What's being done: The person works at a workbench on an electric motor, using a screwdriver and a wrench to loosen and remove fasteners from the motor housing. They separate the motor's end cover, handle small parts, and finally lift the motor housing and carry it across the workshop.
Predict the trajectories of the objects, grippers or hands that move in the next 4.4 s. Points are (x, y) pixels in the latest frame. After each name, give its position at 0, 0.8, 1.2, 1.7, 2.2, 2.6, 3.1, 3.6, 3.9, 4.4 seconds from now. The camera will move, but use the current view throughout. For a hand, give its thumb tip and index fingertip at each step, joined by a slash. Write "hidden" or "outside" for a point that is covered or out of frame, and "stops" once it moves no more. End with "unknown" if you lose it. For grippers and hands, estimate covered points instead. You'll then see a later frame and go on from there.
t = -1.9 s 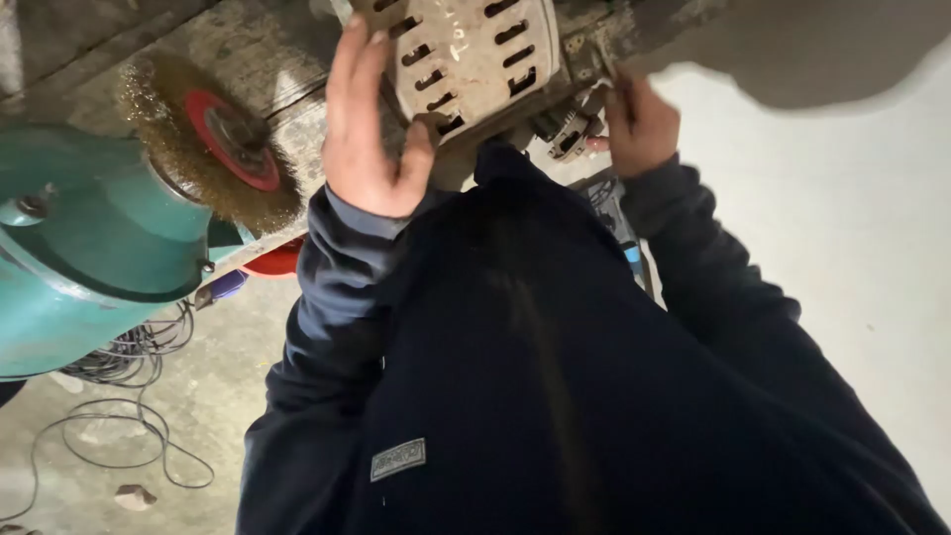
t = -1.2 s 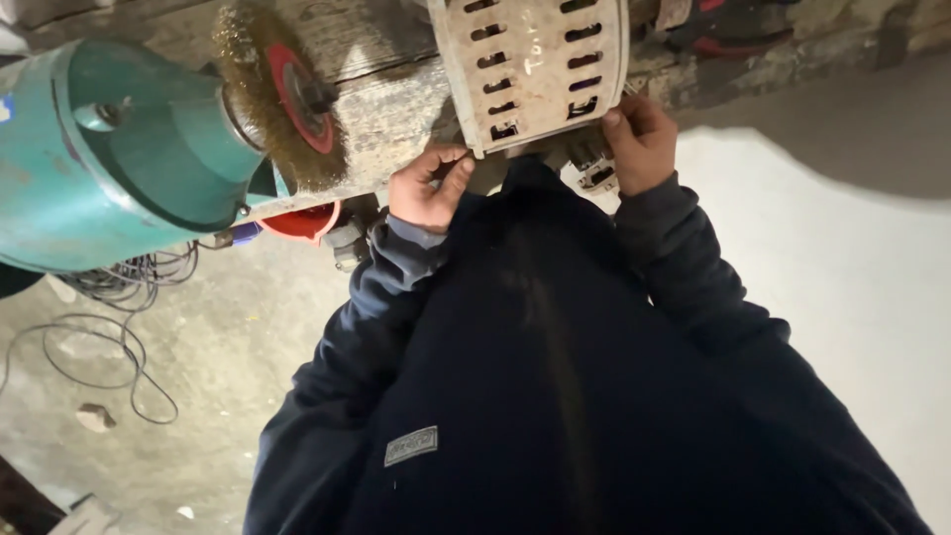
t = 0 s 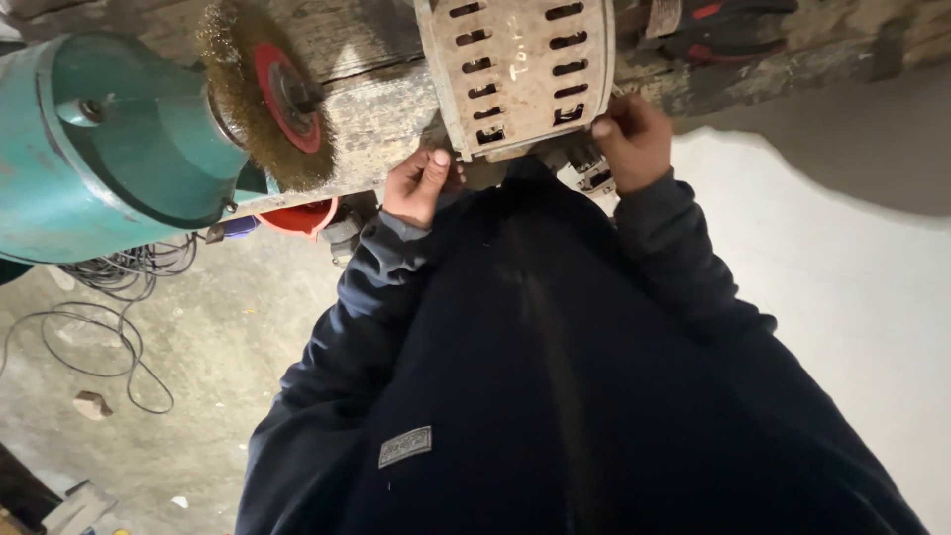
left hand: (443, 157)/(456, 171) (444, 160)/(452, 161) (438, 153)/(451, 161) (443, 153)/(456, 163) (444, 150)/(458, 160) (448, 149)/(463, 158) (449, 150)/(461, 157) (456, 157)/(460, 158) (461, 163)/(453, 156) (459, 166)/(450, 158)
right hand: (598, 125)/(605, 115) (602, 138)/(606, 125) (605, 128)/(619, 121) (601, 141)/(621, 130) (607, 123)/(622, 123) (602, 124)/(622, 120) (609, 130)/(622, 128) (627, 113)/(623, 121) (602, 122)/(602, 131) (599, 129)/(602, 121)

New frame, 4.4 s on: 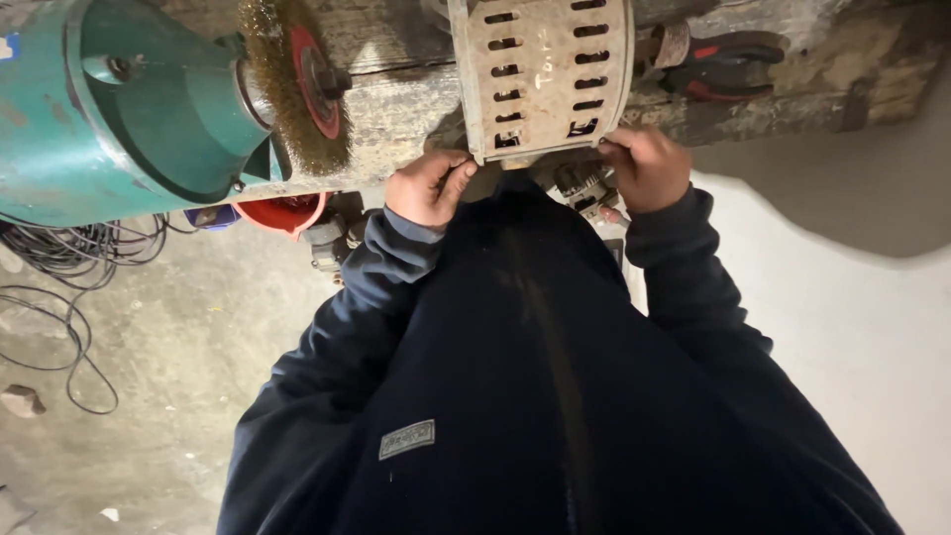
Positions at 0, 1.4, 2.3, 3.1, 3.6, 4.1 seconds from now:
left hand: (474, 167)/(465, 159) (487, 218)/(473, 168) (498, 205)/(476, 161) (484, 203)/(472, 166) (487, 202)/(474, 163) (480, 196)/(469, 166)
right hand: (607, 146)/(611, 139) (611, 135)/(608, 140) (615, 143)/(628, 131) (611, 140)/(608, 149) (612, 140)/(609, 138) (619, 142)/(629, 130)

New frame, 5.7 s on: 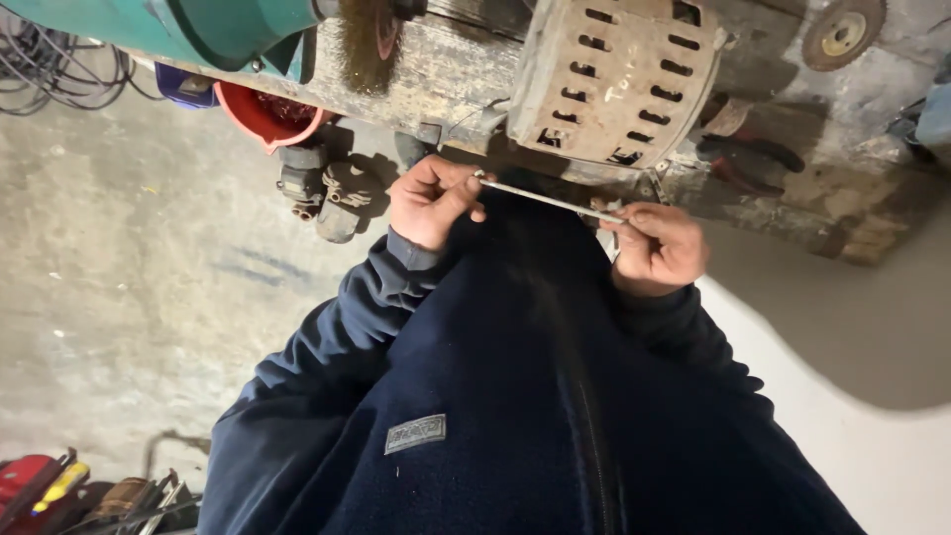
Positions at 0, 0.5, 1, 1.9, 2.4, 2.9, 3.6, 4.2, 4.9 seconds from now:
beige slotted electric motor: (620, 79) (620, 79) (620, 79) (620, 79) (620, 79) (620, 79) (620, 79) (620, 79) (619, 58)
long thin metal through-bolt: (551, 202) (520, 209) (526, 218) (520, 218) (476, 209) outside hidden hidden hidden
left hand: (470, 183)/(469, 179) (452, 189)/(447, 186) (454, 202)/(442, 199) (441, 206)/(442, 199) (391, 180)/(393, 170) unknown
right hand: (626, 215)/(649, 216) (590, 233)/(608, 234) (574, 237)/(593, 227) (604, 241)/(599, 237) (537, 242)/(545, 226) (515, 207)/(506, 213) (552, 245)/(560, 249) (667, 168)/(752, 84) (689, 109)/(700, 92)

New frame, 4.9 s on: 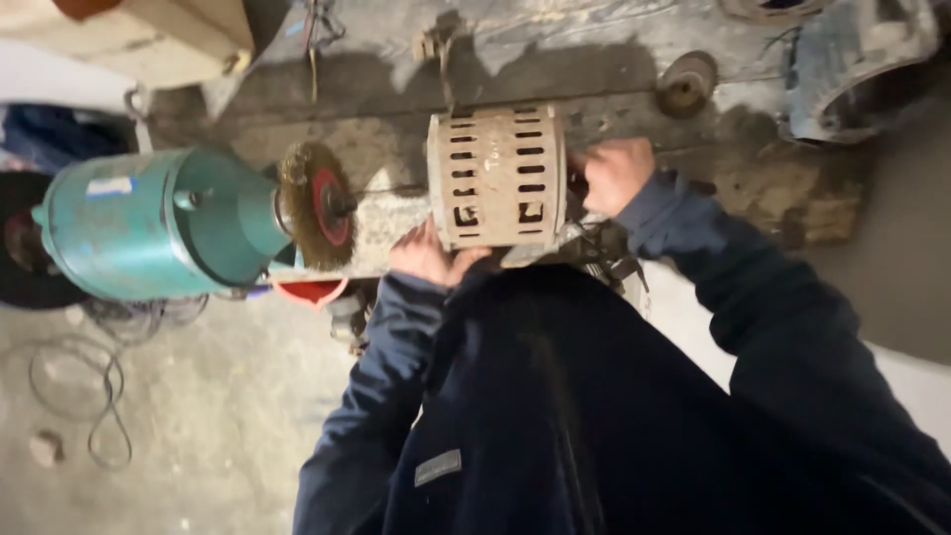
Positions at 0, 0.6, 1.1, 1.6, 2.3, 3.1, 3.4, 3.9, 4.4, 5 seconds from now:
beige slotted electric motor: (498, 175) (494, 210) (526, 138) (518, 98) (524, 108) stops
small silver combination wrench: (592, 239) (592, 239) (592, 239) (592, 239) (592, 239) (618, 269) (646, 186) (647, 125) (631, 88) (614, 98)
left hand: (493, 250)/(447, 213) (475, 171)/(423, 172) (458, 158)/(406, 111) (454, 193)/(425, 163) (465, 180)/(450, 144) (466, 170)/(459, 147) (469, 171)/(464, 146) (468, 175)/(459, 157) (471, 179)/(465, 159) (472, 176)/(465, 153)
right hand: (583, 182)/(584, 168) (559, 212)/(573, 199) (609, 148)/(621, 135) (604, 116)/(615, 104) (594, 243)/(616, 219) (634, 299)/(630, 291) (653, 215)/(644, 223) (635, 127)/(643, 123) (613, 84)/(621, 102) (600, 86)/(606, 98)

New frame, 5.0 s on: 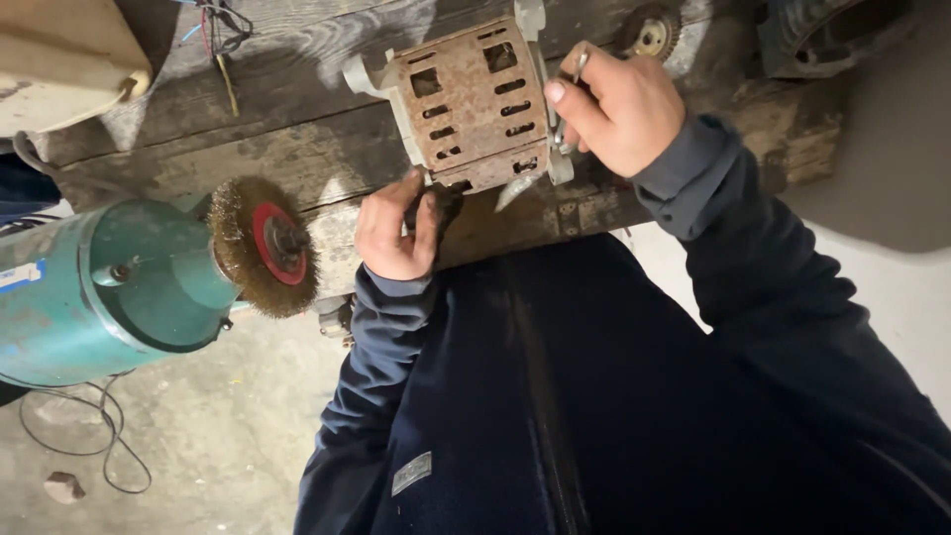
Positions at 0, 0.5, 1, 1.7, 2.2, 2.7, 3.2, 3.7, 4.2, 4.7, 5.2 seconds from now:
small silver combination wrench: (571, 97) (564, 87) (546, 108) (539, 113) (550, 141) (561, 161) (576, 168) (566, 114) (551, 156) (573, 123) (550, 157)
small metal nut: (559, 140) (559, 140) (553, 135) (543, 127) (546, 142) (561, 132) (559, 135) (557, 137) (549, 132) (555, 144) (547, 133)
left hand: (428, 196)/(416, 175) (526, 185)/(486, 116) (563, 169)/(531, 54) (566, 178)/(530, 46) (537, 163)/(528, 67) (551, 171)/(524, 52) (510, 156)/(526, 69) (554, 190)/(530, 59) (550, 175)/(514, 52) (555, 188)/(522, 60) (551, 177)/(516, 60)
right hand: (553, 84)/(562, 93) (552, 83)/(561, 86) (605, 21)/(584, 72) (616, 137)/(606, 154) (623, 144)/(625, 174) (562, 232)/(589, 223) (583, 211)/(572, 218) (595, 35)/(579, 38) (563, 204)/(548, 202) (627, 40)/(604, 29) (557, 233)/(552, 227)

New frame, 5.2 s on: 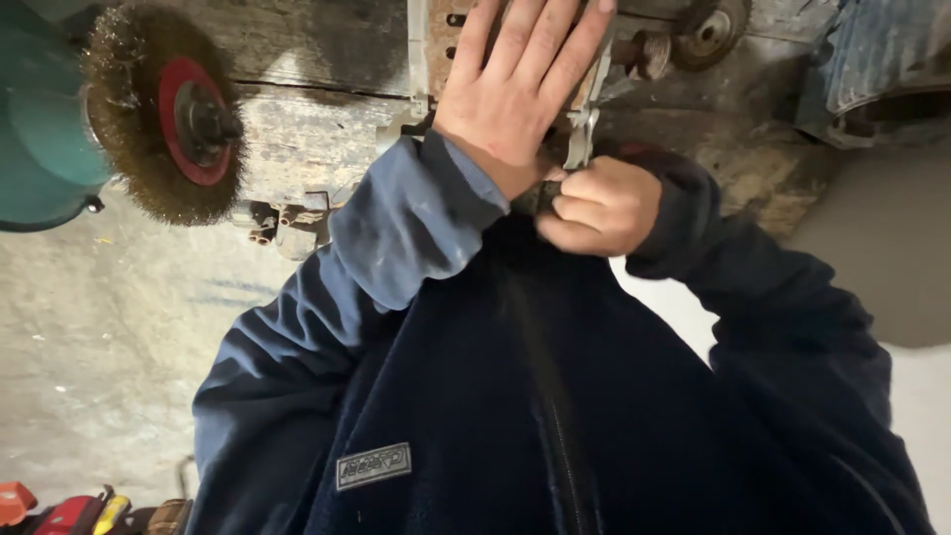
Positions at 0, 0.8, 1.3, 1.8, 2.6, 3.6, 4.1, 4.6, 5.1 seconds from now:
small silver combination wrench: (588, 149) (610, 96) (638, 158) (634, 93) hidden (673, 83) hidden hidden hidden
small metal nut: (591, 114) (589, 123) (595, 105) (595, 105) (593, 107) (607, 97) (620, 88) (608, 92) (608, 92)
left hand: (562, 158)/(589, 4) (564, 171)/(600, 2) (561, 169)/(595, 5) (514, 155)/(539, 77) (517, 134)/(533, 90) (530, 114)/(558, 84) (527, 114)/(557, 77) stops
right hand: (557, 234)/(554, 225) outside/(643, 10) (587, 239)/(592, 233) (605, 95)/(611, 100) (594, 115)/(610, 92) (596, 94)/(601, 108) (612, 96)/(624, 77) (589, 100)/(610, 85) (590, 106)/(610, 87)

